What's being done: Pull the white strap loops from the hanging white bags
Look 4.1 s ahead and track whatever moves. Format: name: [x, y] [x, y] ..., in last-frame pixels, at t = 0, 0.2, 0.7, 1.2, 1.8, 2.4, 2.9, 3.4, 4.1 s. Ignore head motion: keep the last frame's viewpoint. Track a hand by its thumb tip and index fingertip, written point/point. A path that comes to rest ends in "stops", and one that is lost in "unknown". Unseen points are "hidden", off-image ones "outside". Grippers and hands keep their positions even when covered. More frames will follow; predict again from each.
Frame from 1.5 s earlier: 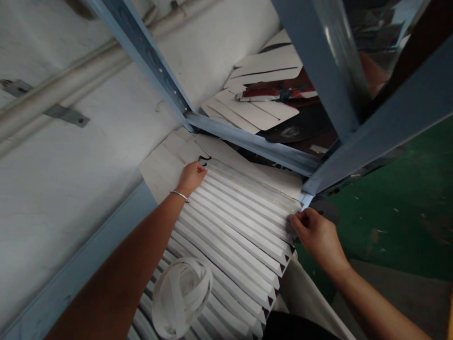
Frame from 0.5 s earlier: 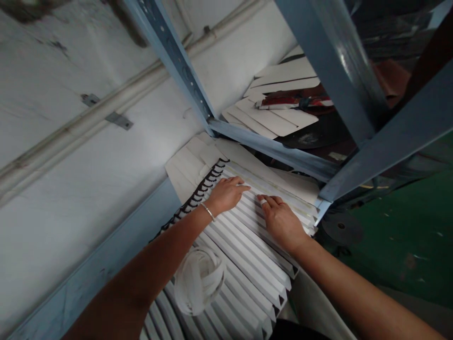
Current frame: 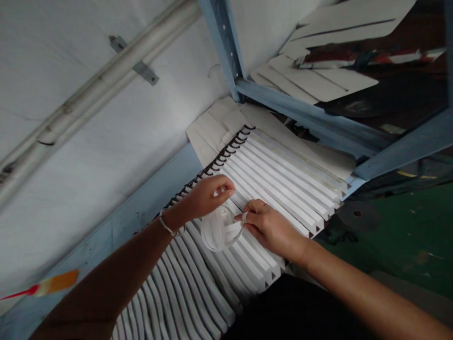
coiled bundle of white straps: [221, 228] [224, 234] [223, 231] [231, 216] stops
white strap: hidden hidden [275, 226] [289, 205] [295, 173] [296, 158] [293, 160] [294, 155] [298, 160]
left hand: [232, 191]/[233, 193] [236, 231]/[238, 223] [231, 224]/[236, 218] [267, 187]/[275, 173] [249, 153]/[242, 155] [252, 134]/[248, 135] [252, 134]/[249, 136] [253, 132]/[251, 133] [262, 158]/[264, 158]
right hand: [245, 223]/[240, 225] [240, 227]/[235, 228] [308, 212]/[298, 214] [293, 212]/[302, 229] [338, 199]/[342, 217] [340, 186]/[343, 196] [337, 189]/[338, 195] [334, 186]/[317, 179] [288, 187]/[282, 187]

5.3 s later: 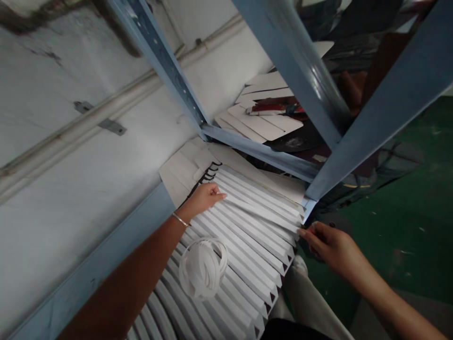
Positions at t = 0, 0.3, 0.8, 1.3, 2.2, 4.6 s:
white strap: [262, 213] [263, 197] [263, 187] [260, 186] [262, 182] hidden
left hand: [226, 195]/[217, 198] [224, 175]/[221, 177] [223, 167]/[222, 169] [223, 165]/[222, 167] [230, 166]/[231, 163] unknown
right hand: [300, 231]/[313, 245] [300, 220]/[307, 229] [300, 208]/[302, 216] [299, 205]/[304, 213] [291, 202]/[292, 201] unknown

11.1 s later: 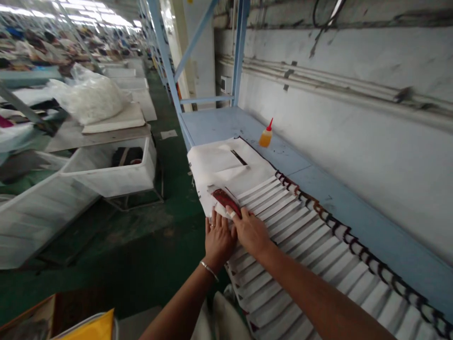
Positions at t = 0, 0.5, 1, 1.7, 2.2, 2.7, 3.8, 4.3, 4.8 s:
red and white cloth-wrapped stick: [237, 212] [285, 194] [250, 209] [287, 191] [238, 245] [235, 266] [276, 235] outside [378, 315]
left hand: [235, 225]/[226, 209] [235, 224]/[226, 207] [232, 226]/[227, 208] [224, 224]/[223, 208] [201, 184]/[207, 181] [256, 201]/[266, 192] [245, 281]/[268, 288] [261, 328]/[298, 338] outside
right hand: [236, 221]/[227, 205] [284, 192]/[277, 184] [249, 214]/[243, 201] [278, 191]/[279, 181] [227, 232]/[215, 219] [203, 258]/[202, 249] [272, 229]/[263, 212] [409, 284]/[407, 256] [358, 293]/[339, 268]

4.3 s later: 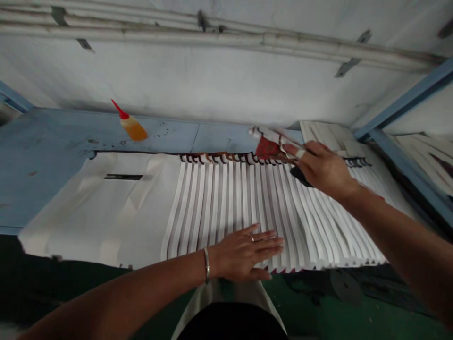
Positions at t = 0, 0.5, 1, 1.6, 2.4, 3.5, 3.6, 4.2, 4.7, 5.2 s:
red and white cloth-wrapped stick: [308, 162] [290, 185] [342, 194] [318, 172] [344, 174] [440, 276] outside [362, 168] [361, 165] [385, 205]
left hand: [274, 281]/[286, 252] [311, 274]/[320, 258] [352, 285]/[357, 262] [358, 279]/[361, 257] [387, 268]/[388, 250] [376, 197]/[378, 187] [401, 215]/[400, 209] [427, 253]/[423, 237] [401, 223]/[403, 216] [412, 189]/[400, 188]
right hand: [291, 165]/[282, 150] [280, 184]/[266, 182] [330, 198]/[314, 192] [303, 168]/[289, 166] [330, 171]/[316, 168] [430, 275]/[413, 258] [451, 239]/[442, 218] [352, 168]/[341, 161] [364, 169]/[357, 161] [386, 210]/[374, 200]

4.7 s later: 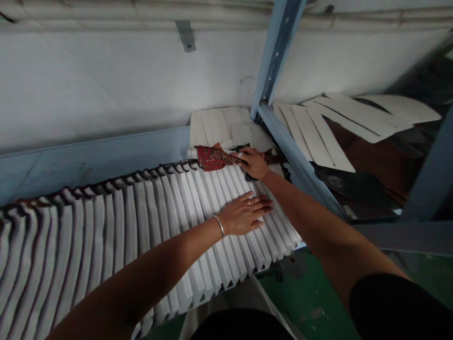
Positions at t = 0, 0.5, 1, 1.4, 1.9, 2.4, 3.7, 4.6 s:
red and white cloth-wrapped stick: [237, 158] [253, 204] [283, 294] [215, 215] [239, 321] [159, 284] [189, 304] outside
left hand: [265, 224]/[273, 211] [274, 178]/[274, 176] [265, 189]/[272, 174] [222, 191]/[233, 177] [213, 188]/[224, 170] [152, 209]/[165, 190] [192, 243]/[208, 223] [204, 236]/[218, 214]
right hand: [239, 163]/[233, 154] [253, 210]/[245, 201] [294, 292]/[271, 274] [206, 227]/[192, 221] [236, 325]/[196, 330] [139, 299]/[118, 296] [201, 316]/[172, 297] outside

